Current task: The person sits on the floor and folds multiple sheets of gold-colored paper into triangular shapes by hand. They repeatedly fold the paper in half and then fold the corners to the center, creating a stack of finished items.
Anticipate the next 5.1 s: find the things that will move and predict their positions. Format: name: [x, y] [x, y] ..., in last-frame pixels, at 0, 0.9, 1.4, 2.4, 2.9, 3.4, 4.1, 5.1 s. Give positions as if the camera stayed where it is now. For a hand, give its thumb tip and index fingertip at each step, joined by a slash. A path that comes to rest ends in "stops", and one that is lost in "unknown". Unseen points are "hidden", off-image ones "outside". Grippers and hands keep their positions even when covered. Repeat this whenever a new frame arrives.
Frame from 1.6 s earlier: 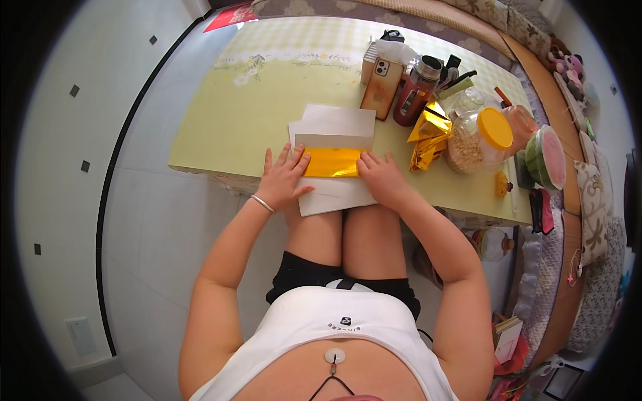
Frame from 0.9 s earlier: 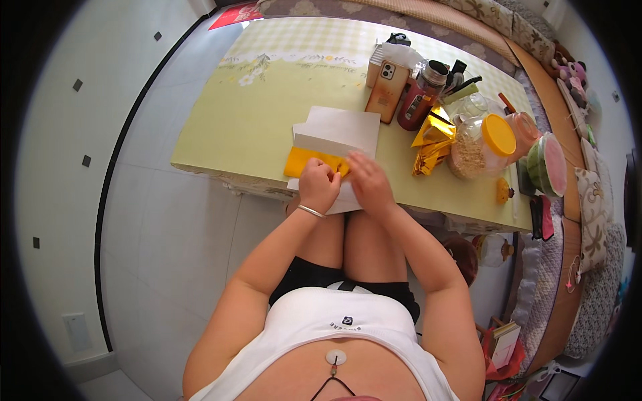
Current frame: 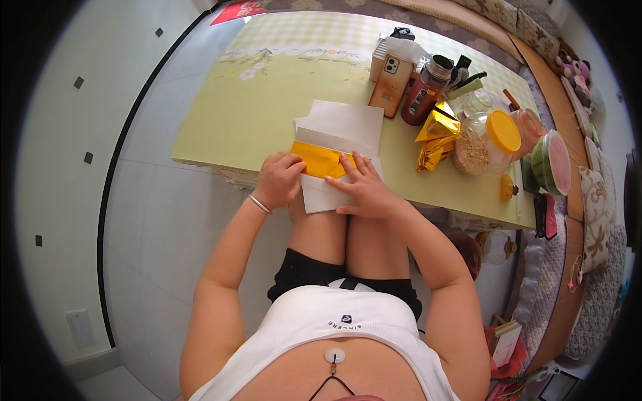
gold foil paper sheet: [324, 158] [336, 166] [333, 166] [333, 166] [338, 167] [341, 170] [333, 155] [345, 165]
left hand: [296, 178]/[303, 165] [320, 187]/[321, 183] [312, 169]/[302, 171] [317, 185]/[319, 171] [324, 169]/[309, 154] [321, 183]/[321, 166] [302, 161]/[301, 160] [308, 166]/[308, 162]
right hand: [339, 209]/[328, 179] [347, 188]/[348, 178] [334, 179]/[340, 178] [339, 177]/[333, 156] [351, 152]/[332, 131] [359, 166]/[352, 148] [362, 155]/[362, 142] [377, 163]/[373, 161]

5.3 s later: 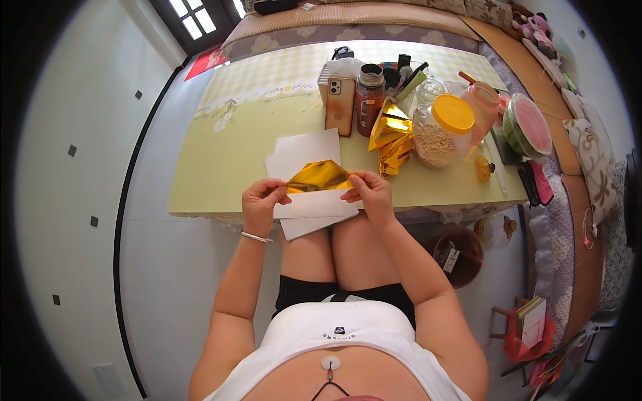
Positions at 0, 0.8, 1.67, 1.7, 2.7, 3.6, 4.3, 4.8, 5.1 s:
gold foil paper sheet: [318, 182] [353, 147] [354, 139] [353, 137] [392, 143] [389, 146] [394, 131] [392, 137] [392, 137]
gold foil paper sheet: [308, 150] [308, 150] [308, 150] [308, 150] [308, 150] [308, 150] [308, 150] [308, 150] [305, 175]
left hand: [281, 187]/[282, 183] [326, 160]/[327, 157] [326, 153]/[327, 150] [326, 151]/[327, 147] [381, 153]/[384, 148] [387, 163]/[394, 149] [385, 137]/[386, 126] [328, 164]/[326, 154] [297, 220]/[301, 191]
right hand: [352, 176]/[348, 176] [385, 150]/[386, 142] [385, 145]/[382, 125] [385, 146]/[383, 127] [400, 158]/[403, 141] [388, 129]/[382, 127] [417, 163]/[414, 158] [373, 193]/[373, 188] [332, 216]/[326, 188]

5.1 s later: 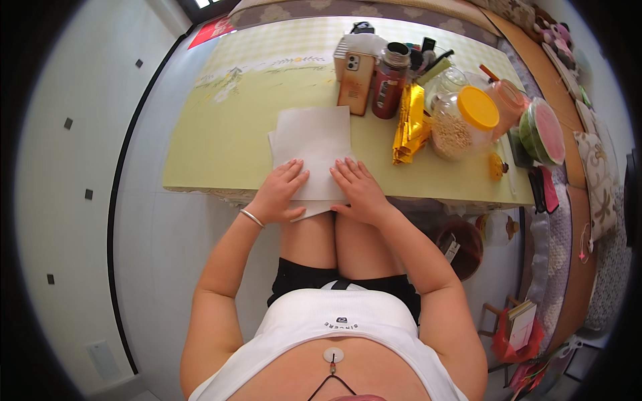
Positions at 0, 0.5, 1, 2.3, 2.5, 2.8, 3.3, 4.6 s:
gold foil paper sheet: [313, 154] [304, 163] [307, 158] [308, 163] [305, 165] [311, 163] [309, 166] [314, 173]
left hand: [301, 201]/[307, 171] [294, 203]/[300, 192] [288, 169]/[284, 174] [303, 200]/[303, 170] [286, 197]/[273, 165] [290, 167]/[283, 145] [282, 162]/[283, 160] [293, 178]/[283, 184]
right hand: [338, 199]/[334, 169] [352, 192]/[341, 172] [351, 161]/[358, 166] [317, 207]/[321, 170] [345, 191]/[351, 159] [348, 160]/[357, 140] [350, 148]/[349, 151] [357, 157]/[363, 162]

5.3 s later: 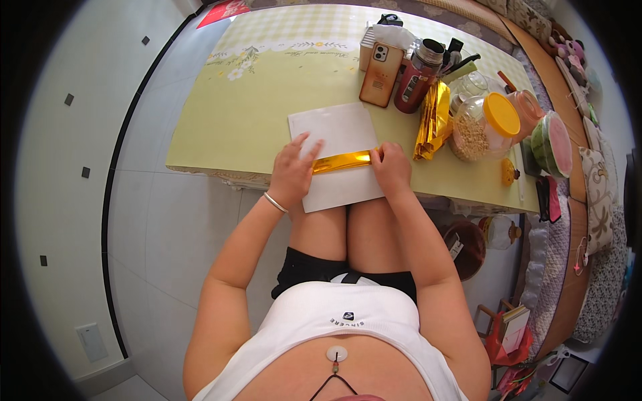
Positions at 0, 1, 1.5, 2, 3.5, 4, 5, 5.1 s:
gold foil paper sheet: [341, 160] [341, 164] [341, 162] [327, 158] stops
left hand: [308, 167]/[319, 149] [308, 175]/[332, 161] [315, 174]/[316, 163] [321, 161]/[327, 160] [299, 170]/[297, 168] [338, 186]/[330, 155] [317, 192]/[308, 155] [308, 183]/[301, 150]
right hand: [373, 151]/[381, 156] [340, 186]/[349, 154] [374, 167]/[370, 156] [363, 194]/[361, 162] [355, 155]/[363, 156] [352, 146]/[360, 147] [360, 183]/[357, 157] [363, 179]/[358, 158]

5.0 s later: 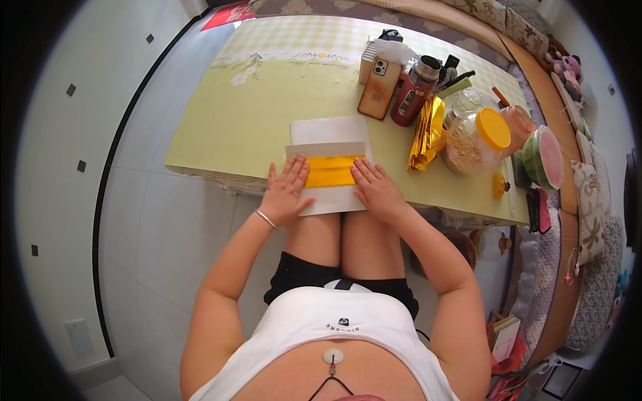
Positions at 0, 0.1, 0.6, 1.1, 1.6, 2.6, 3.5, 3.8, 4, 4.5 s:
gold foil paper sheet: [329, 167] [327, 169] [312, 164] [307, 165] [310, 170] [330, 167] stops
left hand: [313, 199]/[305, 162] [304, 190]/[299, 157] [329, 183]/[326, 182] [324, 177]/[318, 183] [282, 183]/[291, 173] [305, 175]/[300, 177] [306, 176]/[300, 180] [306, 176]/[300, 179] [305, 176]/[300, 179] [308, 200]/[306, 176]
right hand: [354, 191]/[353, 166] [358, 188]/[354, 167] [341, 179]/[342, 176] [333, 194]/[330, 168] [328, 220]/[314, 187] [331, 182]/[338, 179] [332, 184]/[323, 167] stops

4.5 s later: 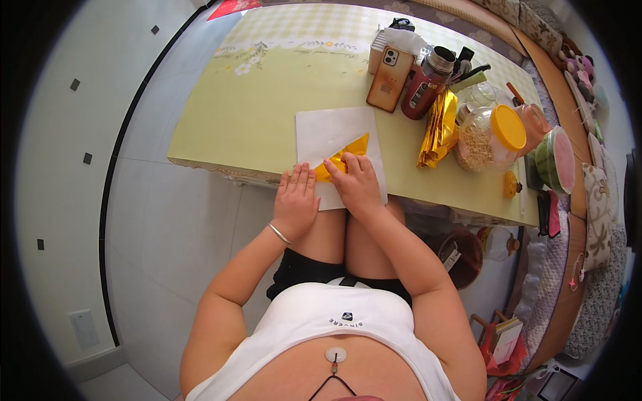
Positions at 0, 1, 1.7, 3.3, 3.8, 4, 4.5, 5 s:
gold foil paper sheet: [339, 160] [341, 166] [342, 164] [350, 167] [449, 103] [446, 116] [448, 125] [440, 128]
left hand: [314, 194]/[312, 170] [328, 172]/[329, 157] [323, 195]/[331, 168] [313, 164]/[315, 162] [427, 117]/[430, 113] [434, 130]/[435, 129] [430, 143]/[439, 121] [346, 180]/[341, 144]
right hand: [335, 178]/[328, 162] [351, 161]/[337, 143] [363, 169]/[357, 138] [387, 171]/[383, 170] [393, 174]/[392, 169] [395, 174]/[393, 168] [393, 176]/[395, 165] [365, 194]/[370, 158]

